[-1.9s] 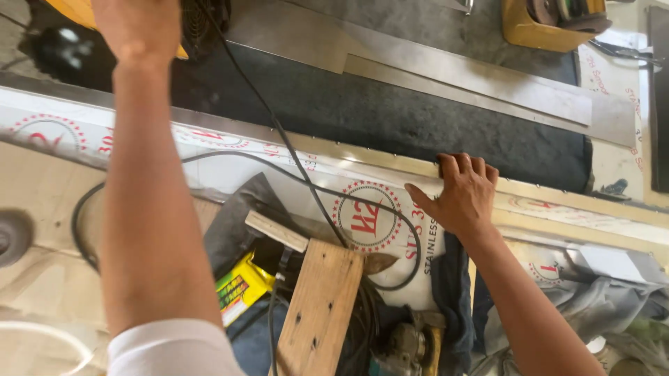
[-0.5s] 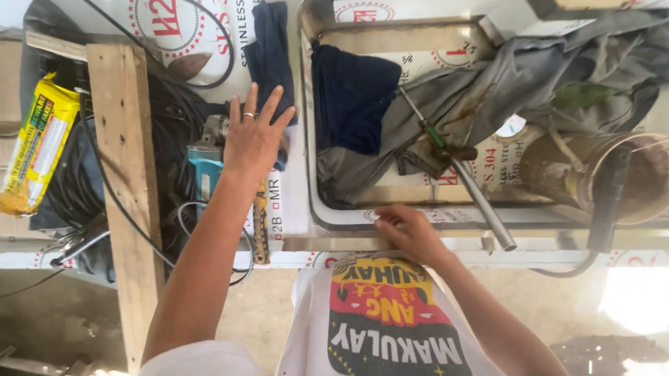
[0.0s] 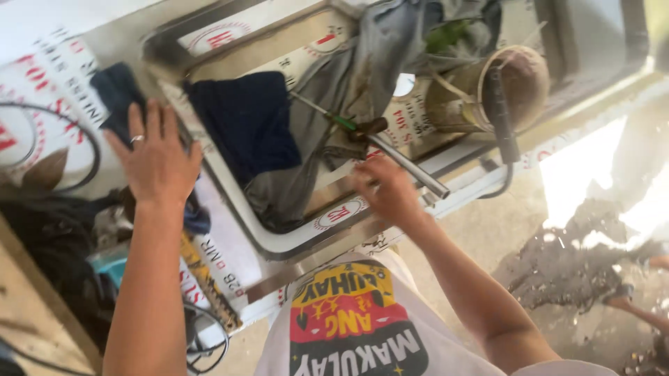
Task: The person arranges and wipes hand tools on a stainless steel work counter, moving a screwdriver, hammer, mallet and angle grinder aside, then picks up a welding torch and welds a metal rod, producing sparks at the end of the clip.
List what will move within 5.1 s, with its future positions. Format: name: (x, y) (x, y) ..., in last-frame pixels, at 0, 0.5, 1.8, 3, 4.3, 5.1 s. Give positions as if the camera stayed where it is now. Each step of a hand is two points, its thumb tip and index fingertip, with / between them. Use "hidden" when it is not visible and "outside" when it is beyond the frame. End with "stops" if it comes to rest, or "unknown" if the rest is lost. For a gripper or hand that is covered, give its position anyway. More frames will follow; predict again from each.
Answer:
green-handled screwdriver: (329, 115) (329, 115) (317, 71) (207, 39) hidden hidden
blue rag: (128, 102) (137, 127) (157, 154) (154, 155) (160, 164) (160, 162)
black welding electrode holder with rod: (500, 113) (511, 95) (508, 111) stops
left hand: (195, 143)/(162, 104) (185, 126)/(151, 96) (150, 84)/(128, 86) (150, 86)/(129, 87) (149, 88)/(126, 87) (144, 83)/(128, 81)
right hand: (359, 178)/(363, 168) (507, 122)/(524, 112) (341, 97)/(344, 89) (235, 63)/(238, 67) unknown

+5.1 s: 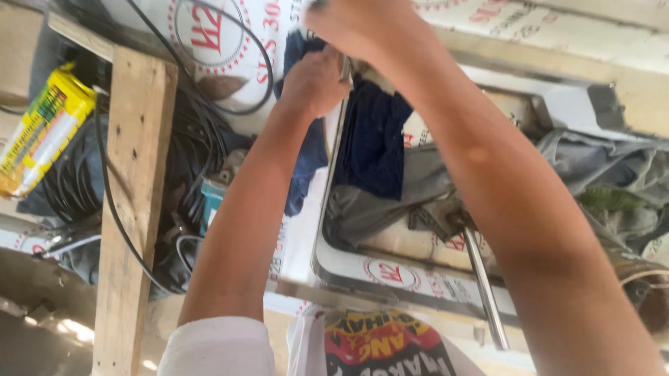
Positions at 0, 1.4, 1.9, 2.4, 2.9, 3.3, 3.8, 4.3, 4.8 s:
green-handled screwdriver: hidden (432, 156) (427, 168) (422, 203) (328, 105) (406, 96) (461, 92) (471, 84) (466, 82)
yellow-handled hammer: hidden (278, 191) (234, 236) (163, 303) (243, 226) (299, 172) (335, 112) (341, 107) (340, 103)
blue rag: (307, 141) (301, 137) (223, 114) (303, 104) stops
left hand: (349, 82)/(338, 69) (285, 212)/(275, 199) (232, 188)/(233, 182) (208, 274)/(221, 239) (258, 245)/(240, 242) (309, 181)/(296, 166) (349, 104)/(335, 106) (358, 101)/(347, 95) (363, 92)/(346, 92)
right hand: (343, 26)/(359, 10) (458, 161)/(448, 156) (453, 174)/(444, 167) (438, 171)/(426, 168) (318, 116)/(321, 99) (383, 45)/(386, 61) (538, 75)/(510, 96) (554, 71)/(521, 92) (547, 66)/(515, 89)

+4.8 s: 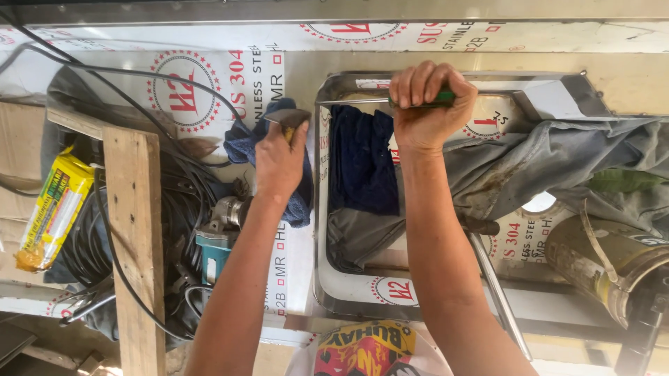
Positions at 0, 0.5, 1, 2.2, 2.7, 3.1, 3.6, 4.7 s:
green-handled screwdriver: (389, 100) (386, 110) (385, 121) (331, 93) (344, 128) (353, 136) (424, 169) (423, 177)
yellow-handled hammer: (286, 136) (286, 131) (287, 130) (287, 128) (288, 130) (289, 131) (287, 146) (279, 154)
left hand: (304, 123)/(291, 124) (303, 119)/(285, 123) (303, 118)/(282, 122) (301, 125)/(283, 130) (315, 134)/(287, 125) (319, 136)/(289, 125) (319, 162)/(289, 140) (305, 158)/(283, 147)
right hand: (458, 73)/(437, 99) (446, 89)/(429, 112) (444, 103)/(429, 120) (340, 56)/(336, 93) (347, 145)/(358, 166) (373, 159)/(370, 177) (456, 171)/(452, 171) (370, 226)/(375, 217)

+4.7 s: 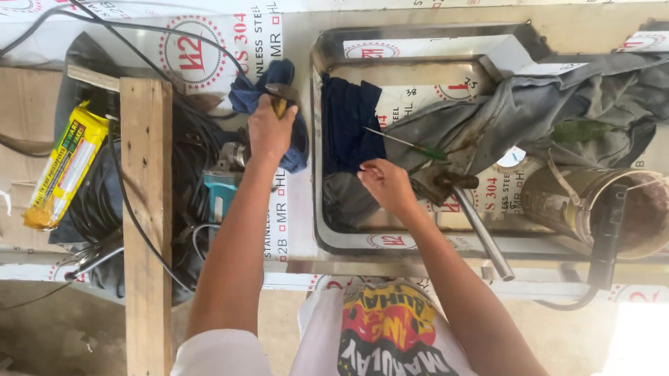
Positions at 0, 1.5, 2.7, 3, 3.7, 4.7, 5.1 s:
black welding electrode holder with rod: (607, 236) (607, 236) (599, 218) (597, 213) (351, 127) (348, 131) (348, 133)
left hand: (302, 110)/(281, 102) (288, 105)/(276, 104) (290, 112)/(277, 106) (288, 108)/(279, 107) (284, 107)/(276, 107) (286, 114)/(276, 108) (288, 117)/(277, 111)
right hand: (363, 172)/(367, 166) (302, 85)/(306, 99) (630, 255)/(652, 251) (600, 246)/(603, 238) (352, 139)/(354, 149) (349, 145)/(353, 146) (348, 148)/(353, 149)

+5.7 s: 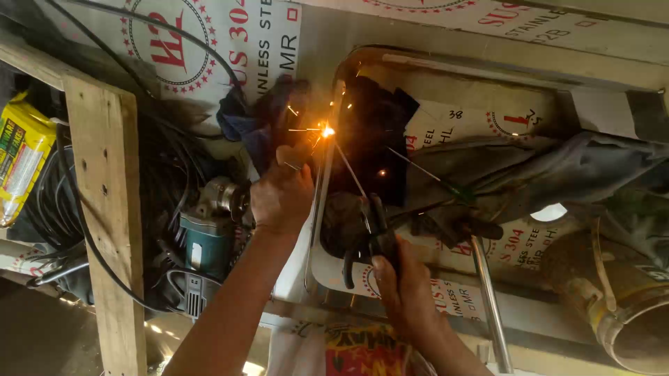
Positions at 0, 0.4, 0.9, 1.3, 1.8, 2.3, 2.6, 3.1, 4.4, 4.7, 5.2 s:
yellow-handled hammer: (295, 162) (297, 163) (291, 170) (313, 240) (350, 284) (401, 293) (342, 231) (365, 237) (351, 262) (337, 241) (344, 240)
blue rag: (259, 121) (259, 121) (259, 121) (259, 121) (259, 121) (259, 121) (259, 121) (302, 119) (306, 161) (284, 148) (287, 153)
black welding electrode holder with rod: (379, 237) (388, 247) (546, 360) outside outside outside stops
left hand: (306, 166)/(293, 155) (303, 163)/(290, 157) (300, 177)/(284, 171) (329, 241)/(307, 234) (367, 285)/(352, 274) (407, 309)/(398, 276) (315, 198)/(307, 171) (311, 160)/(318, 148) (304, 142)/(305, 135) (281, 128)/(281, 119) (284, 122)/(282, 111)
right hand: (378, 257)/(382, 245) (384, 268)/(387, 253) (529, 375)/(541, 371) outside (630, 364)/outside (338, 333)/(329, 308) (334, 235)/(330, 232) (349, 235)/(352, 243) (347, 238)/(347, 247) (340, 218)/(342, 229) (335, 219)/(337, 228)

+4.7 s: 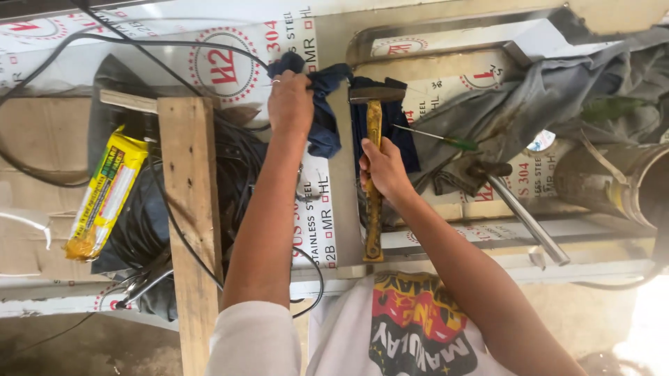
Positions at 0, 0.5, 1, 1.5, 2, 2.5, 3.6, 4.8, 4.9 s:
yellow-handled hammer: (373, 162) (379, 162) (396, 169) (383, 190) (373, 223) (372, 198) (332, 237) hidden hidden
black welding electrode holder with rod: (663, 219) (663, 219) (663, 219) (663, 219) (663, 219) (663, 219) (621, 249) (435, 177) (452, 179)
left hand: (311, 92)/(310, 84) (312, 87)/(310, 78) (349, 129)/(338, 101) (361, 188)/(349, 159) (357, 220)/(351, 197) (377, 234)/(359, 222) (346, 257)/(326, 258) (363, 169)/(345, 150) (364, 172)/(347, 154)
right hand: (371, 137)/(374, 150) (367, 143)/(370, 154) (387, 147)/(389, 158) (374, 165)/(376, 177) (370, 198)/(369, 209) (496, 195)/(495, 191) (605, 254)/(620, 238) (441, 201)/(446, 159) (453, 201)/(460, 158)

